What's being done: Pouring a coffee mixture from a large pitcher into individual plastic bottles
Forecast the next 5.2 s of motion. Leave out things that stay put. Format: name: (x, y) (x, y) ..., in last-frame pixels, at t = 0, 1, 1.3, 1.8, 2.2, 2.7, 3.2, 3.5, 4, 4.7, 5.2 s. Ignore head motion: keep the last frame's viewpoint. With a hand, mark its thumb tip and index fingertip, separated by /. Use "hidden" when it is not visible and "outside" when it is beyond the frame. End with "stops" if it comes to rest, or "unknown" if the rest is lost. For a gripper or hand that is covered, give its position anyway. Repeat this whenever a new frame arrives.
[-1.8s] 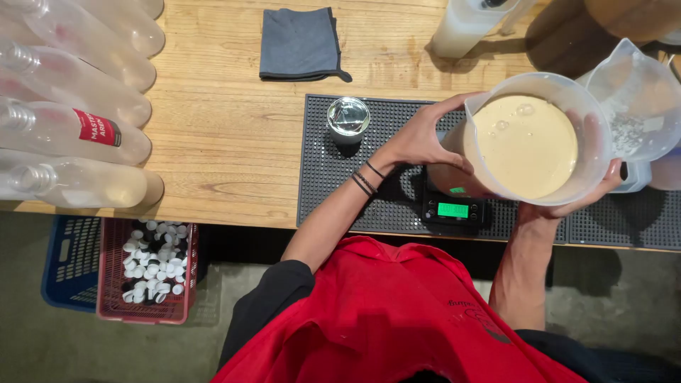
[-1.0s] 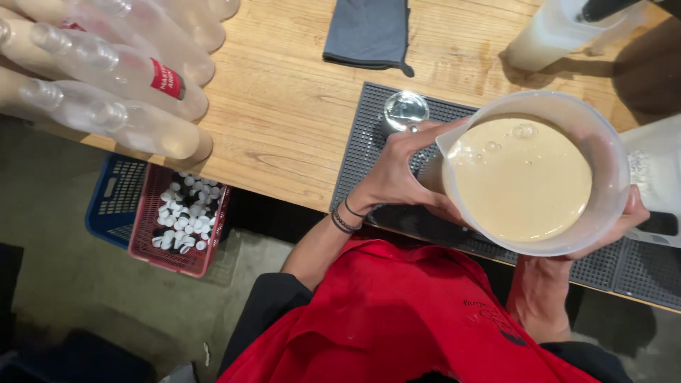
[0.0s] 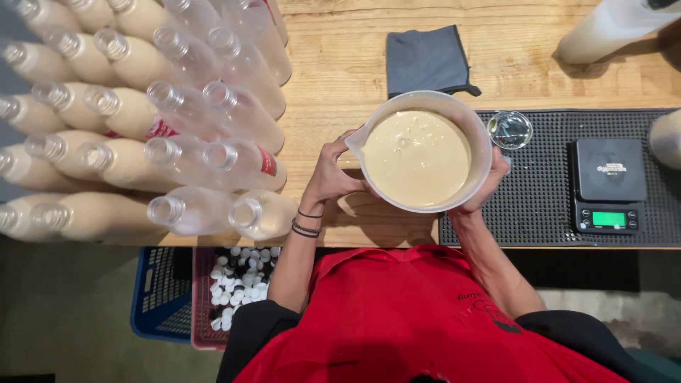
long metal bar spoon: hidden hidden hidden hidden outside outside (548, 158) (434, 154) (456, 125) (440, 138) (437, 122)
left hand: (383, 193)/(377, 140) (541, 223)/(544, 224) (583, 211)/(579, 211) (601, 198)/(602, 195) (605, 200)/(606, 197) (597, 213)/(597, 211) (490, 253)/(486, 256) (370, 216)/(371, 221) (355, 212)/(355, 212) (356, 207)/(356, 205) (359, 213)/(359, 207)
right hand: (499, 148)/(470, 131) (661, 85)/(666, 74) outside outside outside outside outside (440, 139)/(433, 147) (461, 102)/(461, 108) (439, 124)/(433, 130) (446, 103)/(441, 112)

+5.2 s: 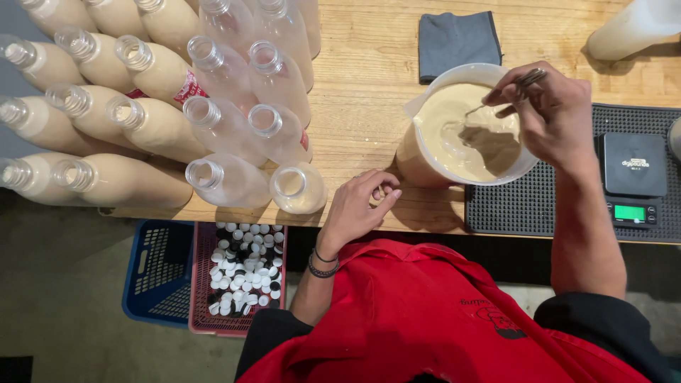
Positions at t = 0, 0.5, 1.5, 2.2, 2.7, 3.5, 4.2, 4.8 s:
long metal bar spoon: (494, 100) (512, 121) (513, 123) (486, 132) (487, 100) (478, 132) (499, 85) (488, 97)
left hand: (397, 193)/(395, 188) (400, 187)/(397, 182) (407, 172)/(409, 168) (409, 180)/(411, 175) (409, 185)/(403, 180) (411, 187)/(408, 184) stops
right hand: (507, 80)/(500, 90) (513, 117)/(510, 121) (518, 109)/(509, 123) (481, 130)/(473, 132) (493, 90)/(487, 85) (479, 121)/(473, 138) (508, 58)/(500, 64) (516, 94)/(490, 88)

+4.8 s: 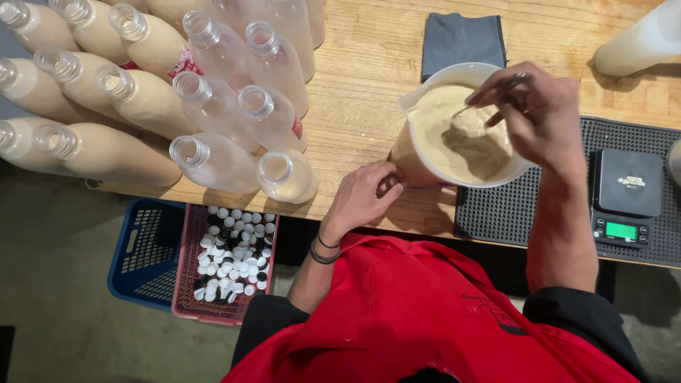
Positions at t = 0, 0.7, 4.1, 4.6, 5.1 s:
long metal bar spoon: (482, 99) (520, 120) hidden outside hidden
left hand: (402, 186)/(398, 183) (402, 185)/(399, 186) (571, 222)/(553, 229) (559, 219)/(549, 226) (523, 220)/(516, 224)
right hand: (510, 98)/(485, 89) (523, 113)/(528, 120) unknown

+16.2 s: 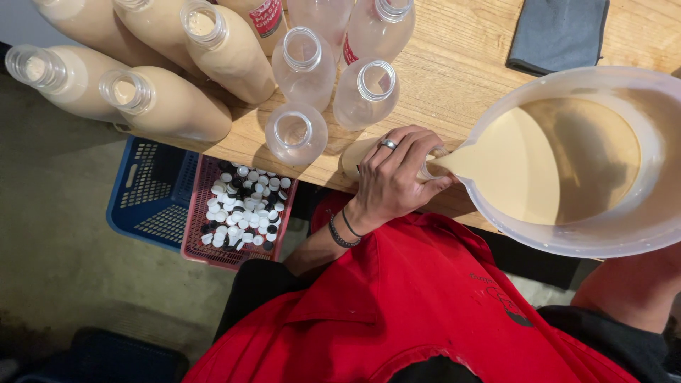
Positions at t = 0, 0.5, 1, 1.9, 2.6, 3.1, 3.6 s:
large clear pitcher of coffee mixture: hidden hidden (527, 149) (493, 152) (506, 145) stops
clear plastic bottle: (381, 162) (381, 161) (390, 164) (405, 182) (391, 170) (324, 231) (199, 184)
left hand: (456, 182)/(439, 145) (455, 181)/(437, 145) (443, 171)/(418, 142) (424, 183)/(398, 157) (419, 178)/(393, 145) (357, 249)/(348, 207) (224, 183)/(206, 148)

